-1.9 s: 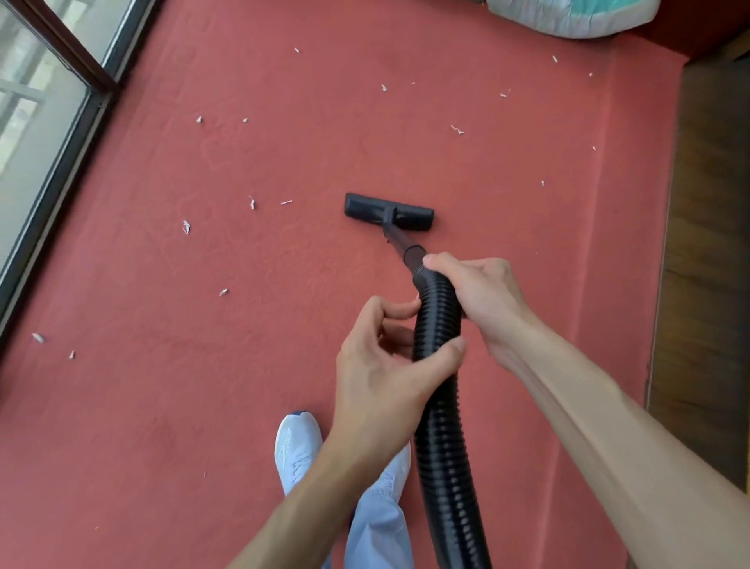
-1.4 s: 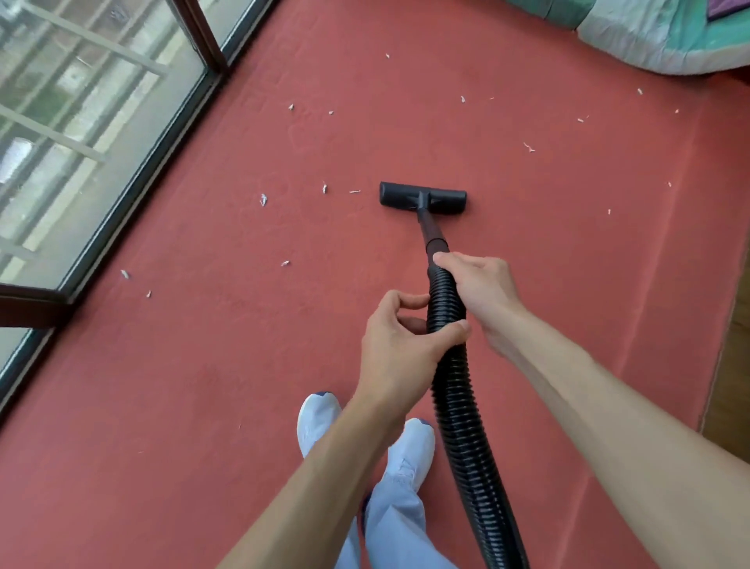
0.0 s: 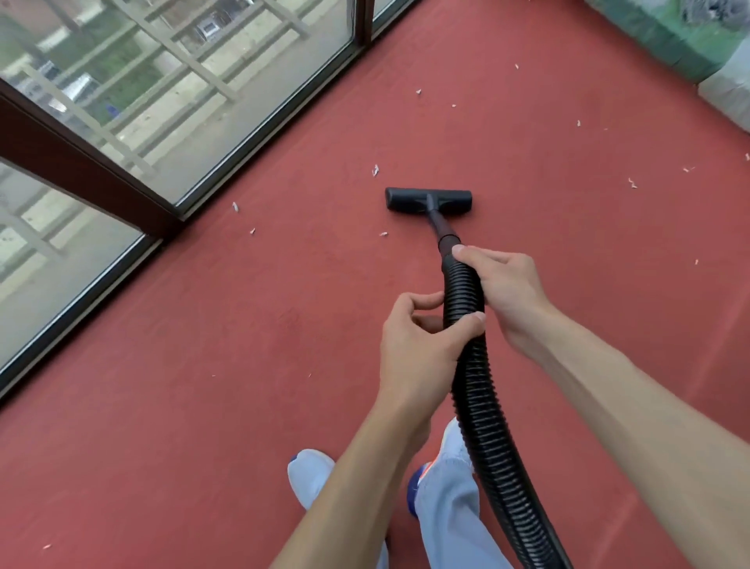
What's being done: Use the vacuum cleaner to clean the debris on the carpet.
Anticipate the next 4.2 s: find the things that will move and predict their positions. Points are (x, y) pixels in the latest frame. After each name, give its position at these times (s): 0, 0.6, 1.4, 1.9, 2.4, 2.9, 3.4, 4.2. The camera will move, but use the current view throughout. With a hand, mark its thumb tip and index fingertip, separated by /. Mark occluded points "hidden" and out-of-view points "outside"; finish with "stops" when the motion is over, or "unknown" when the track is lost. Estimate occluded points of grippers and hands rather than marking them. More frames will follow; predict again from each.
black vacuum hose with wand and floor nozzle: (455, 263) (365, 292) (375, 244) (376, 260) (382, 228) (402, 265) (333, 313) (284, 560)
left hand: (482, 317)/(454, 300) (390, 351)/(365, 336) (405, 303)/(381, 287) (404, 324)/(387, 295) (413, 277)/(393, 253) (433, 327)/(405, 312) (351, 369)/(331, 352) outside
right hand: (452, 251)/(449, 272) (374, 272)/(367, 295) (384, 237)/(379, 252) (381, 254)/(386, 276) (379, 221)/(379, 239) (404, 255)/(402, 267) (329, 301)/(338, 302) (280, 565)/(292, 524)

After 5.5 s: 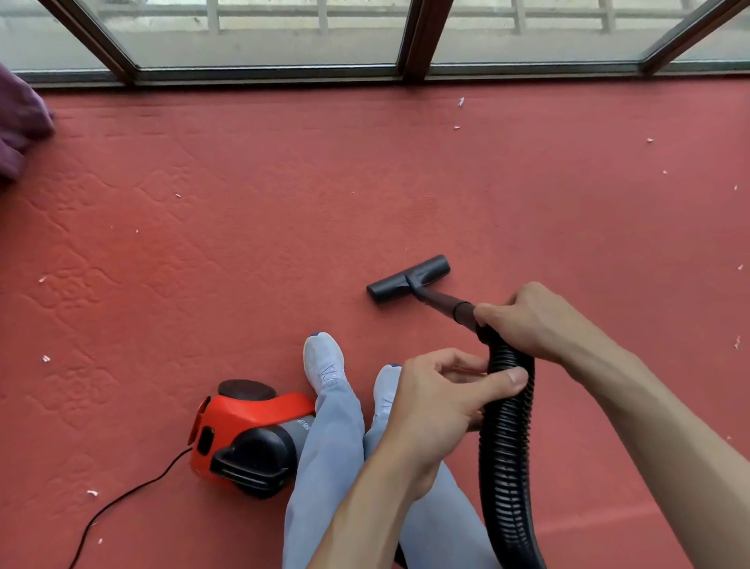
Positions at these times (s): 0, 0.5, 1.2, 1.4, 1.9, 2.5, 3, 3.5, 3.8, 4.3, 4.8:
black vacuum hose with wand and floor nozzle: (487, 331) (508, 357) (495, 353) (489, 342) (465, 326) (474, 319) (419, 282) (367, 243) (366, 244) (241, 236) (155, 269)
left hand: (520, 380)/(498, 379) (547, 408)/(517, 403) (527, 400)/(507, 405) (519, 393)/(498, 394) (490, 371)/(472, 370) (490, 362)/(470, 354) (429, 335)/(414, 329) (387, 280)/(376, 282) (380, 286)/(371, 288) (268, 279)/(249, 267) (180, 296)/(166, 290)
right hand: (476, 315)/(501, 334) (495, 342)/(506, 356) (487, 336)/(500, 338) (482, 327)/(494, 331) (460, 307)/(472, 313) (463, 303)/(478, 313) (414, 259)/(433, 278) (365, 231)/(382, 241) (365, 231)/(384, 242) (246, 230)/(257, 239) (152, 259)/(170, 258)

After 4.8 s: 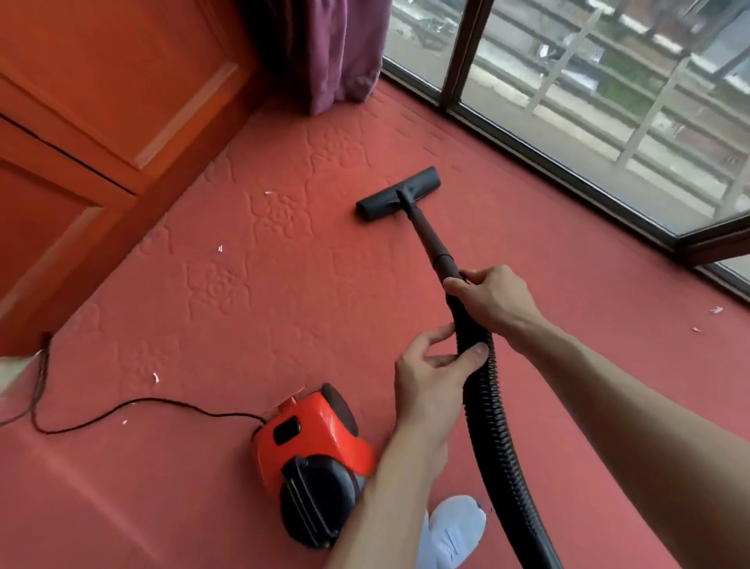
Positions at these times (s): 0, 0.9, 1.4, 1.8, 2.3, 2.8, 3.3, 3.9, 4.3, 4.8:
black vacuum hose with wand and floor nozzle: (455, 293) (412, 282) (615, 369) outside outside outside outside hidden hidden hidden
left hand: (488, 348)/(467, 327) (442, 337)/(421, 323) (658, 475)/(617, 427) outside outside outside outside unknown
right hand: (448, 279)/(449, 283) (409, 270)/(416, 281) (608, 358)/(586, 362) outside/(748, 443) outside outside outside unknown

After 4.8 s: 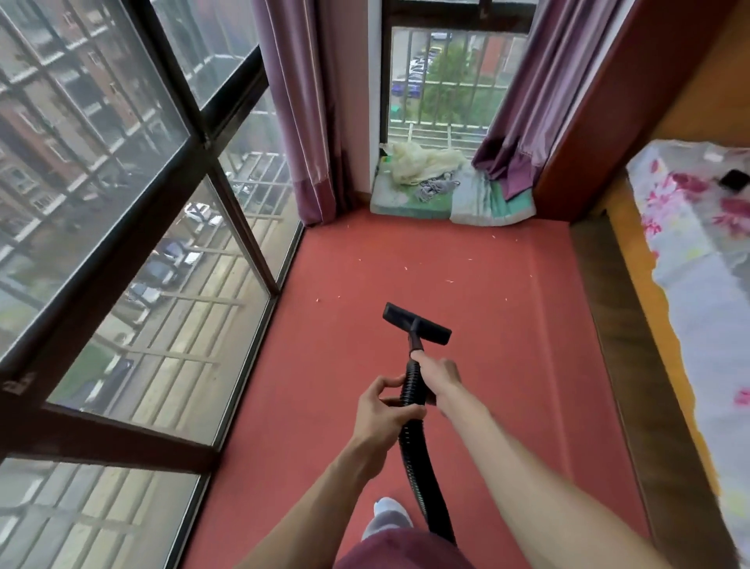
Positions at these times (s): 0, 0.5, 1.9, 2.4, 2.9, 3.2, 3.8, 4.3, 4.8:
black vacuum hose with wand and floor nozzle: (416, 365) (344, 360) (292, 277) (286, 278) (287, 298) (290, 296) (294, 293) (303, 291) (309, 284)
left hand: (425, 417)/(412, 388) (333, 422)/(327, 390) (284, 289)/(281, 283) (282, 284)/(280, 273) (285, 301)/(286, 297) (293, 298)/(291, 299) (291, 299)/(292, 297) (294, 301)/(299, 295) (313, 289)/(312, 287)
right hand: (413, 356)/(414, 370) (350, 350)/(356, 365) (295, 276)/(299, 286) (284, 279)/(295, 291) (286, 298)/(293, 309) (288, 294)/(295, 304) (296, 292)/(296, 301) (305, 290)/(303, 296) (309, 282)/(309, 288)

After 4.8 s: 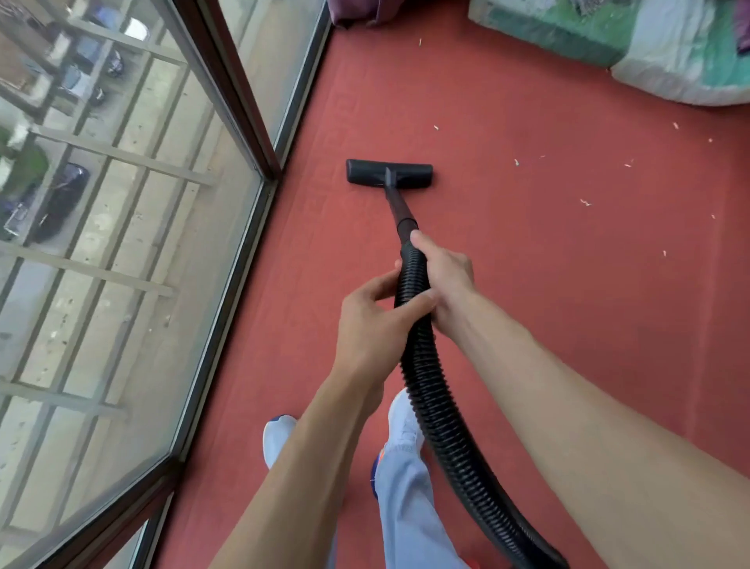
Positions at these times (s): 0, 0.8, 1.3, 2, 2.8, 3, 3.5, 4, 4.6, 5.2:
black vacuum hose with wand and floor nozzle: (412, 253) (498, 186) (464, 111) outside (489, 18) (533, 8) outside hidden hidden hidden
left hand: (441, 297)/(425, 273) (533, 229)/(498, 197) (481, 149)/(467, 116) (514, 1)/outside (507, 29)/(497, 14) (563, 7)/outside outside unknown
right hand: (404, 239)/(404, 259) (488, 179)/(481, 195) (458, 111)/(453, 132) (468, 7)/(464, 27) (476, 23)/(472, 44) (510, 29)/(503, 60) outside unknown

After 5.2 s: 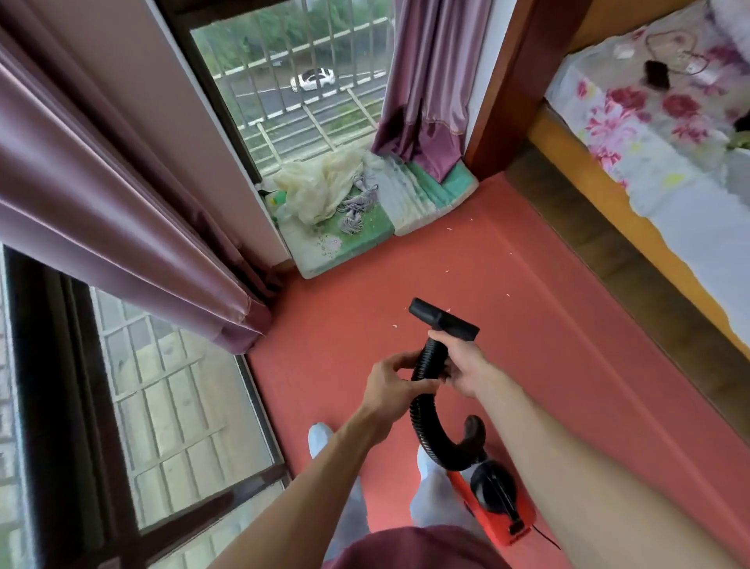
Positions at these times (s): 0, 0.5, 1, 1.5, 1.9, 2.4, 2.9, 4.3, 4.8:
black vacuum hose with wand and floor nozzle: (435, 351) (381, 361) (364, 381) (358, 382) (365, 365) (372, 350) (390, 370) (436, 333) (430, 307)
left hand: (439, 386)/(437, 355) (378, 381)/(378, 360) (357, 398)/(358, 389) (356, 389)/(352, 394) (363, 374)/(358, 365) (371, 358)/(368, 346) (386, 381)/(387, 363) (430, 346)/(433, 329) (427, 318)/(427, 305)
right hand: (425, 333)/(428, 343) (374, 349)/(380, 352) (363, 372)/(369, 376) (357, 371)/(366, 369) (366, 354)/(373, 354) (371, 337)/(380, 328) (394, 359)/(403, 354) (438, 323)/(445, 320) (429, 298)/(436, 297)

